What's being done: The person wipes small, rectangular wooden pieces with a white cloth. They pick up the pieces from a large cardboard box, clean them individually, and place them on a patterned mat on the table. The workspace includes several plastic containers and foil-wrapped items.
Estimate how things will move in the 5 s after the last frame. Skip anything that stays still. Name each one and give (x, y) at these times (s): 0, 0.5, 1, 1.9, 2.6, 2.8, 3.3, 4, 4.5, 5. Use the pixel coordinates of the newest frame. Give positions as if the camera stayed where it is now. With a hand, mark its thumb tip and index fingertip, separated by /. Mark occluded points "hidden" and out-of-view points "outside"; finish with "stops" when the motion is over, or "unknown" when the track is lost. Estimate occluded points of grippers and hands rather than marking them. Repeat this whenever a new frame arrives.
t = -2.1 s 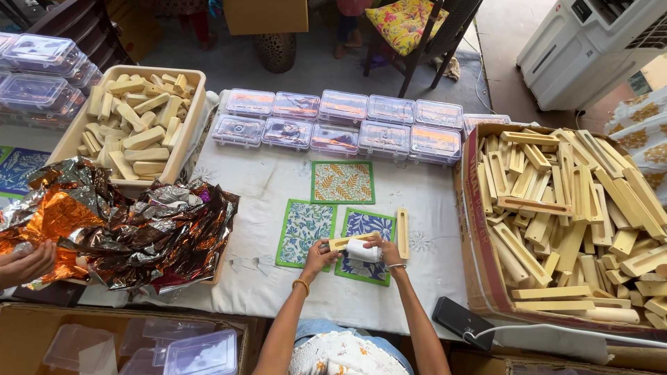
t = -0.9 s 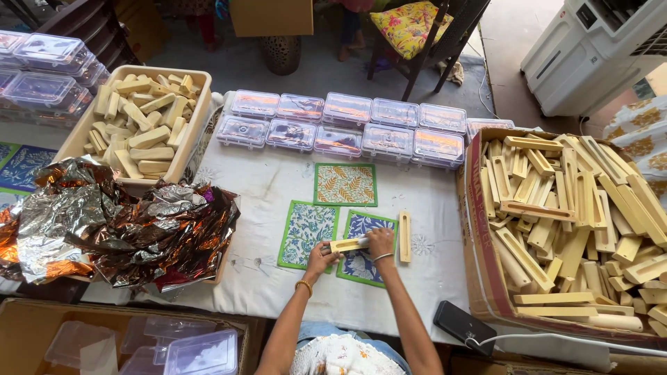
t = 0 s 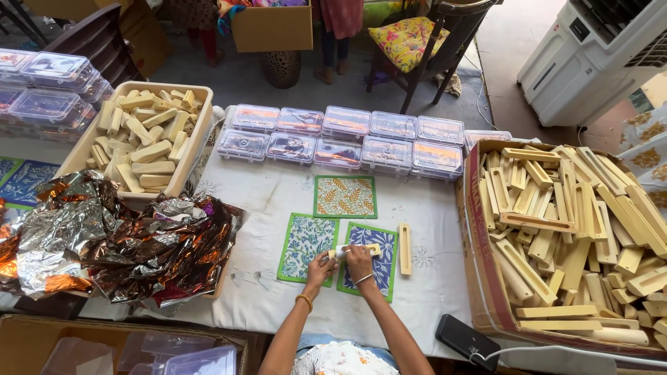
white wiping cloth: (344, 251) (365, 248) (348, 251) (362, 248) (349, 251) (366, 248) (371, 248) (371, 244) (372, 239) (336, 246)
left hand: (334, 257)/(333, 250) (335, 256)/(334, 250) (327, 252)/(331, 249) (329, 251)/(332, 248) (328, 252)/(331, 249) (330, 252)/(332, 249) (330, 253)/(334, 250) (335, 251)/(336, 249) (334, 250)/(337, 247) (325, 235)/(334, 243)
right hand: (347, 254)/(344, 248) (368, 249)/(364, 243) (353, 253)/(348, 249) (364, 252)/(358, 245) (357, 254)/(350, 249) (363, 255)/(359, 246) (371, 252)/(364, 249) (359, 248)/(363, 241) (367, 244)/(370, 230) (335, 251)/(335, 233)

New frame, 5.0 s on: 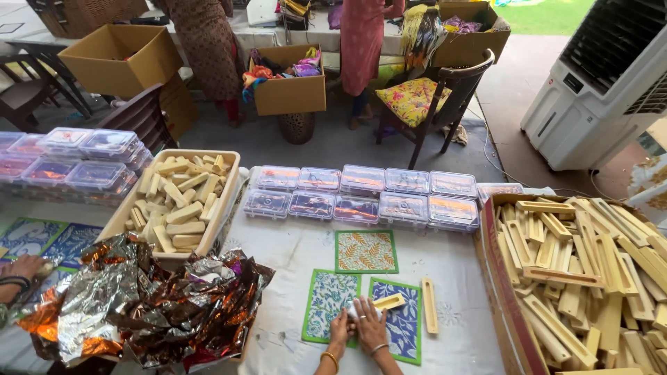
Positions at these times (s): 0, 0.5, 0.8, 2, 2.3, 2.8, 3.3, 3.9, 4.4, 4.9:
white wiping cloth: (357, 311) (376, 298) (371, 309) (365, 314) (396, 306) (391, 306) (383, 303) (380, 306) (372, 312) (361, 320)
left hand: (345, 299)/(355, 307) (344, 302)/(354, 305) (341, 302)/(353, 308) (344, 309)/(354, 315) (347, 310)/(353, 315) (351, 312)/(353, 319) (363, 321)/(360, 312) (363, 323)/(359, 315) (363, 325)/(359, 314) (360, 319)/(359, 308)
right hand: (356, 316)/(356, 297) (366, 306)/(375, 288) (365, 320)/(367, 297) (360, 324)/(358, 304) (377, 306)/(388, 288) (378, 314)/(382, 293) (384, 307)/(378, 294) (373, 315)/(369, 301) (370, 320)/(364, 306) (363, 326)/(357, 309)

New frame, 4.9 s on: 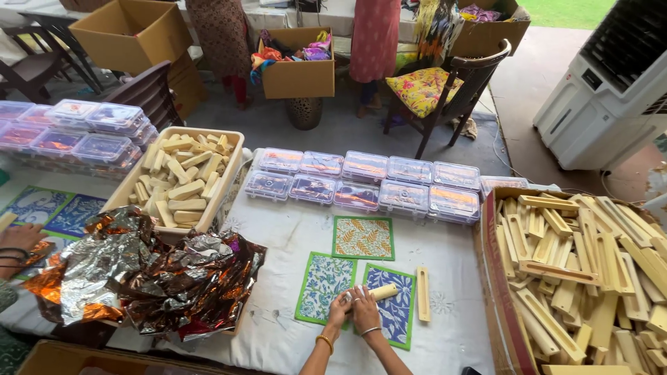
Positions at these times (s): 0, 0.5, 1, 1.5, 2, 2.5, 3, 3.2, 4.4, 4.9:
grooved rectangular wooden piece: (373, 295) (375, 294) (374, 295) (370, 294) (376, 292) (379, 293) (374, 299) (376, 299) (379, 284) (391, 303)
white wiping cloth: (353, 297) (373, 288) (394, 287) (386, 289) (366, 291) (364, 289) (390, 288) (394, 286) (391, 289) (414, 288)
left hand: (353, 297)/(353, 286) (350, 292)/(355, 289) (359, 300)/(357, 289) (354, 296)/(354, 288) (356, 298)/(355, 289) (359, 297)/(358, 287) (374, 310)/(362, 300) (378, 307)/(368, 303) (375, 299)/(378, 305) (382, 312)/(375, 321)
right hand: (355, 303)/(351, 287) (367, 296)/(367, 285) (386, 290)/(388, 274) (383, 295)/(381, 276) (366, 302)/(361, 282) (363, 300)/(358, 281) (388, 296)/(387, 279) (392, 291)/(392, 278) (411, 279)/(387, 272) (409, 270)/(410, 277)

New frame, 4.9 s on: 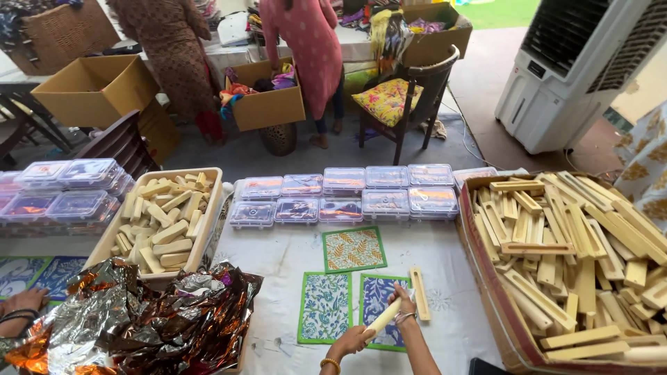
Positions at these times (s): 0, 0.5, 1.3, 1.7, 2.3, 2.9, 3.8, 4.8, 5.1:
grooved rectangular wooden piece: (384, 318) (381, 321) (346, 286) (341, 286) (336, 289) (349, 285) (336, 277) (318, 300) (328, 299)
white wiping cloth: (403, 298) (397, 302) (386, 304) (393, 317) (386, 297) (378, 301) (371, 287) (360, 313) (356, 313)
left hand: (376, 328)/(372, 339) (380, 336)/(367, 338) (346, 298)/(355, 301) (341, 296)/(351, 300) (337, 299)/(346, 301) (364, 301)/(361, 297) (360, 288)/(348, 278) (338, 313)/(331, 314) (346, 319)/(336, 315)
right hand: (396, 281)/(398, 288) (387, 289)/(389, 289) (389, 291)/(385, 288) (390, 303)/(398, 298) (386, 289)/(393, 287) (382, 284)/(391, 287) (383, 272)/(377, 271) (382, 299)/(390, 295) (358, 323)/(372, 311)

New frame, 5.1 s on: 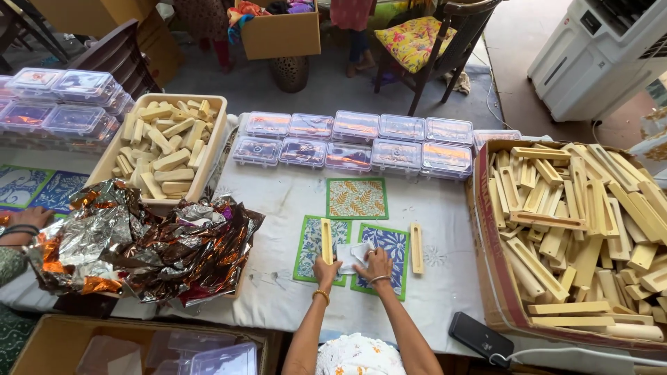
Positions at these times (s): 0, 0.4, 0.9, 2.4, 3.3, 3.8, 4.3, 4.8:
grooved rectangular wooden piece: (326, 242) (323, 245) (324, 245) (375, 252) (377, 263) (377, 260) (379, 259) (373, 241)
white wiping cloth: (352, 257) (349, 256) (350, 257) (369, 251) (399, 242) (399, 241) (404, 236) (389, 244)
left hand: (342, 262)/(333, 257) (341, 260)/(334, 259) (346, 262)/(332, 259) (369, 260)/(370, 272) (375, 261)/(373, 277) (369, 259)/(364, 275) (372, 259)/(370, 275) (367, 249)/(370, 263)
right hand: (353, 266)/(368, 257) (348, 254)/(356, 253) (361, 253)/(359, 249) (376, 247)/(369, 248) (397, 230)/(393, 238) (393, 234)/(392, 236) (398, 229)/(399, 240) (404, 237)/(395, 235)

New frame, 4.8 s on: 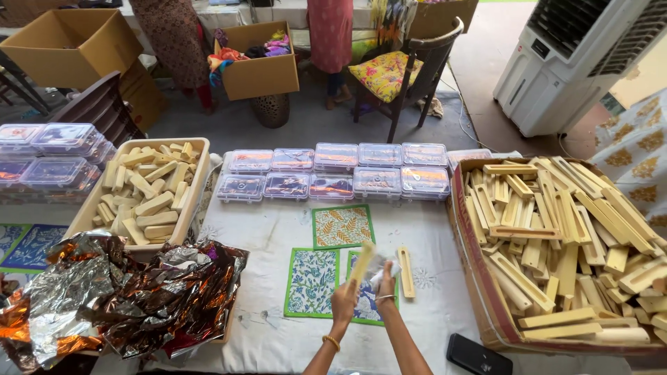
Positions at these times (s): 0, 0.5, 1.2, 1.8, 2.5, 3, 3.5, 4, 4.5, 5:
grooved rectangular wooden piece: (360, 269) (376, 266) (371, 294) (367, 295) (361, 282) (357, 289) (338, 280) (368, 268) (370, 283) (374, 285)
white wiping cloth: (377, 270) (369, 278) (389, 274) (382, 281) (358, 291) (392, 279) (364, 275) (354, 266) (389, 264) (371, 286)
left hand: (354, 278)/(359, 292) (370, 285)/(370, 304) (365, 298)/(359, 317) (360, 296)/(358, 316) (352, 293)/(356, 310) (338, 284)/(340, 297) (357, 284)/(355, 289) (360, 276)/(362, 287) (362, 290)/(358, 312) (365, 290)/(359, 312)
right hand: (391, 261)/(382, 259) (376, 262)/(364, 264) (395, 255)/(386, 262) (389, 260)/(382, 267) (365, 269)/(360, 277) (395, 264)/(388, 270) (360, 272)/(357, 279) (388, 259)/(350, 259) (392, 252)/(388, 257) (372, 262)/(375, 271)

